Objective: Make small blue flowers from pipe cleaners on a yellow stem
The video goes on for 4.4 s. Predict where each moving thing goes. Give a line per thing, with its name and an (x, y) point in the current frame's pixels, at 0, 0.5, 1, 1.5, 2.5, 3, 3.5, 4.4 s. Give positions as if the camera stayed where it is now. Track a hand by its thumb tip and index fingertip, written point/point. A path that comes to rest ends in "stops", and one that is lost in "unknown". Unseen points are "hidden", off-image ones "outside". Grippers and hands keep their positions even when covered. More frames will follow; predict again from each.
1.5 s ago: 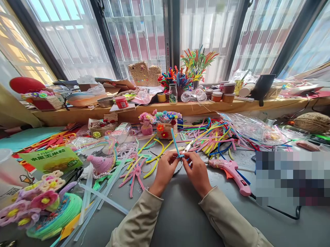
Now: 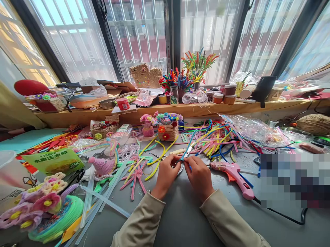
left hand: (182, 162)/(183, 161) (183, 160)/(184, 156) (183, 159)/(182, 157) (182, 160)/(184, 156) (183, 160)/(185, 155) (185, 160)/(186, 156) (180, 154)/(189, 156) (180, 155)/(181, 151)
right hand: (186, 161)/(183, 162) (186, 161)/(184, 160) (187, 160)/(186, 154) (188, 160)/(185, 158) (187, 159)/(185, 158) (190, 155)/(190, 159) (191, 155)/(191, 159) (186, 160)/(185, 165)

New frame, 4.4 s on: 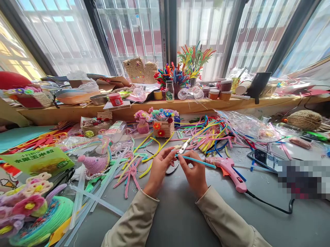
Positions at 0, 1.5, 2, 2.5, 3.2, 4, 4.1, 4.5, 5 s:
left hand: (175, 152)/(175, 148) (183, 166)/(184, 169) (186, 167)/(183, 172) (186, 165)/(181, 171) (182, 161)/(183, 171) (181, 159)/(180, 168) stops
right hand: (180, 157)/(180, 162) (180, 160)/(181, 159) (181, 159)/(184, 167) (181, 157)/(184, 165) (181, 156)/(182, 162) (182, 156)/(181, 160) (181, 156)/(182, 161) (181, 156)/(182, 162) (182, 155)/(180, 160)

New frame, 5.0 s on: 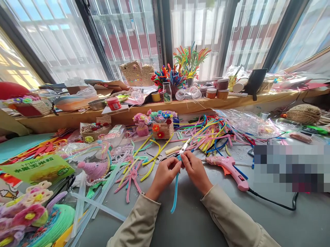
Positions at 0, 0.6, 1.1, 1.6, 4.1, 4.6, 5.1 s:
left hand: (182, 162)/(181, 169) (181, 163)/(181, 171) (178, 157)/(180, 167) (179, 156)/(177, 157) unknown

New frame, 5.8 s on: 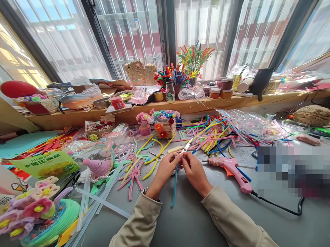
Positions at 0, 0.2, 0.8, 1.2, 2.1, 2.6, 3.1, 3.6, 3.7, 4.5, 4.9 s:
light blue pipe cleaner flower: (179, 159) (179, 156) (180, 158) (180, 159) (180, 158) (180, 157) (179, 152) (180, 154) stops
left hand: (184, 155)/(184, 158) (183, 156)/(180, 157) (182, 155)/(180, 155) (181, 155)/(178, 158) (183, 155)/(180, 158) (183, 156)/(179, 158) (179, 155)/(178, 148) (178, 155)/(182, 151) (177, 155)/(180, 148) (183, 157)/(186, 153) (182, 158)/(184, 154)

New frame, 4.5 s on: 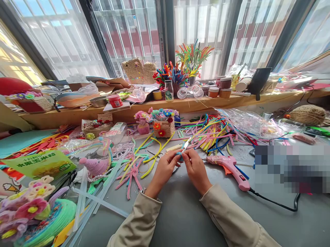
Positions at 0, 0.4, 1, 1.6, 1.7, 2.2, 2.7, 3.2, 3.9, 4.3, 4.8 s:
left hand: (182, 155)/(185, 152) (181, 156)/(183, 152) (181, 156)/(182, 150) (181, 156)/(179, 154) (181, 156)/(179, 154) (180, 157)/(179, 154) (179, 157)/(175, 153) (179, 158)/(177, 155) (180, 157)/(177, 153) (180, 156)/(180, 153) (179, 158)/(180, 156)

